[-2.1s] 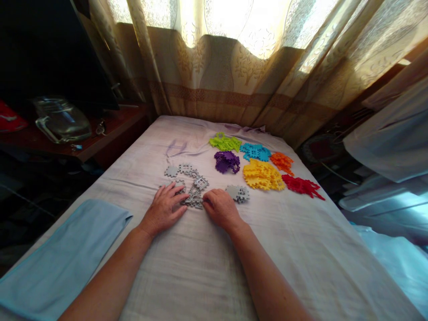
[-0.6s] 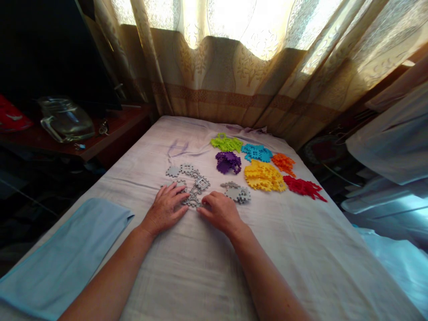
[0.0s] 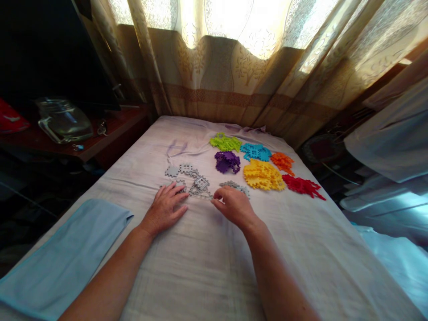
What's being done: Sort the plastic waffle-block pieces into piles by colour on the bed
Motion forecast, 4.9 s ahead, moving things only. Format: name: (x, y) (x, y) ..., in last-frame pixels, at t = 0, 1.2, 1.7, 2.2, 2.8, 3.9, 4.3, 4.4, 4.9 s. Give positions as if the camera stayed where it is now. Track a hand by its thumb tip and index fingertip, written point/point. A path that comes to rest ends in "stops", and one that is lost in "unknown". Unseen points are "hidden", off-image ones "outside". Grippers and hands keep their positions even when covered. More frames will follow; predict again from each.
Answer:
grey lattice waffle piece: (201, 183) (200, 184) (199, 186) (256, 185) (244, 189) (245, 192) hidden hidden hidden
grey triangular waffle piece: (194, 191) (194, 191) (194, 191) (194, 191) (194, 191) (200, 214) (239, 200) (242, 200) (235, 209)
left hand: (185, 207)/(187, 196) (184, 205)/(186, 198) (183, 204)/(185, 201) (183, 204)/(184, 200) (183, 204)/(185, 200) (172, 194)/(171, 184) (172, 195)/(171, 184) (172, 195)/(171, 184) (173, 196)/(175, 187)
right hand: (214, 200)/(215, 202) (200, 195)/(200, 186) (199, 189)/(199, 187) (250, 186)/(252, 181) (254, 188)/(250, 184) (205, 221)/(204, 210) (238, 209)/(236, 199) (243, 209)/(242, 199) (245, 204)/(244, 200)

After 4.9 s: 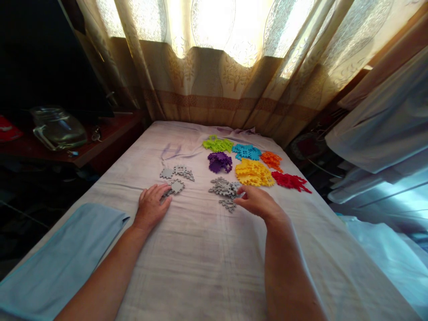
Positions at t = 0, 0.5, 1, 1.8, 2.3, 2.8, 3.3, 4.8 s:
solid grey square waffle piece: (177, 186) (183, 194) (186, 202) (229, 203) (230, 209) stops
solid grey square waffle piece: hidden hidden hidden (166, 190) (169, 191) (195, 203) (231, 199) (236, 200)
grey window waffle piece: (179, 170) (179, 170) (179, 170) (179, 170) (179, 170) (179, 170) (179, 170) (185, 179)
grey triangular waffle piece: (189, 176) (189, 176) (189, 176) (189, 176) (189, 176) (189, 176) (189, 176) (192, 183)
left hand: (169, 197)/(171, 188) (178, 202)/(178, 201) (184, 209)/(184, 209) (167, 196)/(163, 183) (170, 196)/(165, 183) (194, 214)/(194, 191) (187, 207)/(188, 188) (189, 186)/(190, 178)
right hand: (237, 200)/(237, 197) (229, 199)/(229, 198) (202, 204)/(202, 202) (238, 199)/(238, 205) (235, 194)/(236, 199) (201, 201)/(199, 194) (236, 192)/(232, 193) (242, 186)/(237, 186)

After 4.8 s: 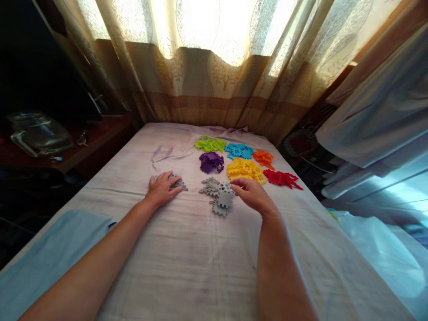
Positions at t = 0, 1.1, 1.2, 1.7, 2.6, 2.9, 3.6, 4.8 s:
solid grey square waffle piece: hidden (160, 181) (160, 181) (156, 180) (199, 193) (223, 182) (228, 188) (225, 190)
grey window waffle piece: (175, 181) (174, 179) (174, 179) (174, 179) (174, 179) (174, 179) (174, 179) (214, 195)
left hand: (180, 188)/(181, 180) (166, 187)/(161, 177) (164, 186)/(157, 175) (160, 183)/(154, 173) (200, 205)/(198, 184) (183, 192)/(177, 176) (174, 191)/(173, 181) (214, 205)/(214, 184)
right hand: (232, 187)/(227, 187) (229, 190)/(229, 195) (232, 189)/(232, 195) (233, 190)/(230, 193) (205, 194)/(204, 194) (228, 181)/(227, 182) (236, 182)/(235, 186) (240, 180)/(238, 184)

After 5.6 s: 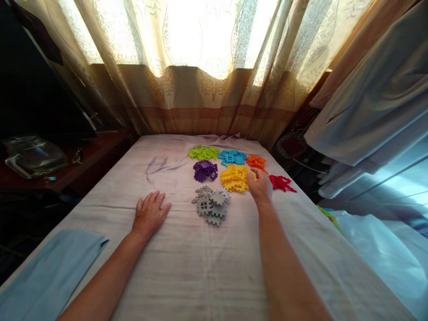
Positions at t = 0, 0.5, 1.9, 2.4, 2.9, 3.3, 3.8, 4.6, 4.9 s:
bunch of red waffle pieces: (282, 184) (262, 182) (222, 185) stops
bunch of yellow waffle pieces: (235, 178) (235, 178) (235, 178) (235, 178) (235, 178) (235, 178) (235, 178) (190, 182) (194, 183)
bunch of orange waffle pieces: (256, 162) (256, 162) (241, 159) (225, 153) (225, 153) (225, 153) (232, 163) (185, 156) (188, 159)
bunch of blue waffle pieces: (232, 157) (232, 157) (230, 157) (213, 154) (197, 161) (182, 168) (155, 176) stops
bunch of lime green waffle pieces: (204, 152) (204, 152) (204, 152) (204, 152) (187, 159) (170, 166) (162, 165) stops
bunch of purple waffle pieces: (205, 170) (205, 170) (205, 170) (205, 170) (205, 170) (186, 184) (171, 190) stops
left hand: (166, 205)/(163, 196) (169, 205)/(164, 194) (162, 206)/(160, 196) (152, 188)/(149, 183) (151, 188)/(149, 183) stops
right hand: (248, 174)/(249, 172) (265, 175)/(266, 175) (239, 152)/(246, 152) (216, 154)/(219, 157) unknown

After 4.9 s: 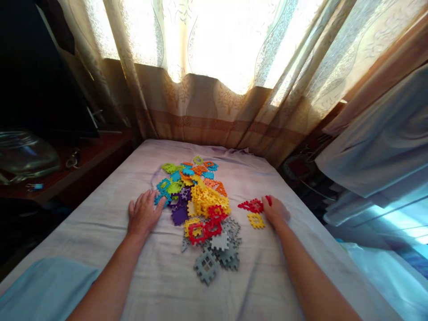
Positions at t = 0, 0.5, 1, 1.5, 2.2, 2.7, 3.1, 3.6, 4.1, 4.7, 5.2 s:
bunch of red waffle pieces: (208, 225) (208, 225) (198, 210) (192, 216) hidden hidden hidden hidden hidden hidden hidden
bunch of yellow waffle pieces: (206, 200) (198, 198) (195, 194) (196, 188) (163, 193) (169, 242) (169, 242) (169, 242) (167, 252) (164, 248) (164, 248)
bunch of purple waffle pieces: (181, 207) (177, 208) (176, 210) (179, 205) (166, 211) (166, 211) (166, 211) (171, 209) hidden hidden hidden
left hand: (160, 199)/(156, 193) (169, 217)/(163, 200) (230, 232)/(231, 214) (182, 201)/(175, 187) (153, 203)/(143, 191) (145, 201)/(141, 191) (144, 201)/(142, 193) (147, 200)/(143, 192) (152, 201)/(150, 192) (170, 216)/(171, 201) (172, 213)/(169, 197)
right hand: (262, 195)/(265, 194) (224, 192)/(219, 190) (247, 204)/(238, 201) (209, 188)/(214, 181) (183, 198)/(184, 182) (173, 217)/(169, 202) (192, 163)/(198, 162) (163, 198)/(162, 188) (189, 297)/(178, 246) (171, 196)/(171, 183) (217, 195)/(222, 188)

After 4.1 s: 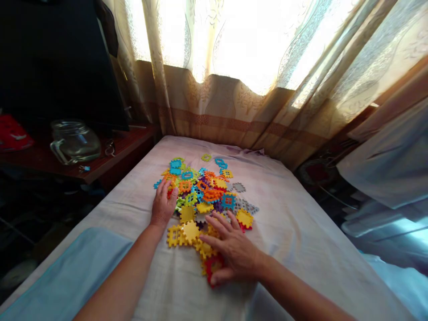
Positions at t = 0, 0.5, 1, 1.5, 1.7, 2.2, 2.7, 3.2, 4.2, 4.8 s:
red waffle piece: hidden hidden hidden hidden hidden (244, 225) (244, 225) (229, 223) (235, 222) (265, 212)
left hand: (175, 188)/(172, 181) (192, 203)/(192, 190) (192, 201)/(189, 187) (168, 186)/(163, 176) (169, 185)/(164, 176) (171, 185)/(167, 177) (182, 194)/(179, 186) (211, 243)/(212, 219) (219, 236)/(221, 220) (213, 232)/(216, 225)
right hand: (210, 272)/(199, 230) (191, 186)/(191, 175) (232, 190)/(237, 184) (194, 160)/(202, 160) (174, 173)/(182, 168) (180, 238)/(180, 210) (202, 198)/(197, 186) (233, 221)/(226, 213) (241, 228)/(237, 221) (266, 215)/(267, 211)

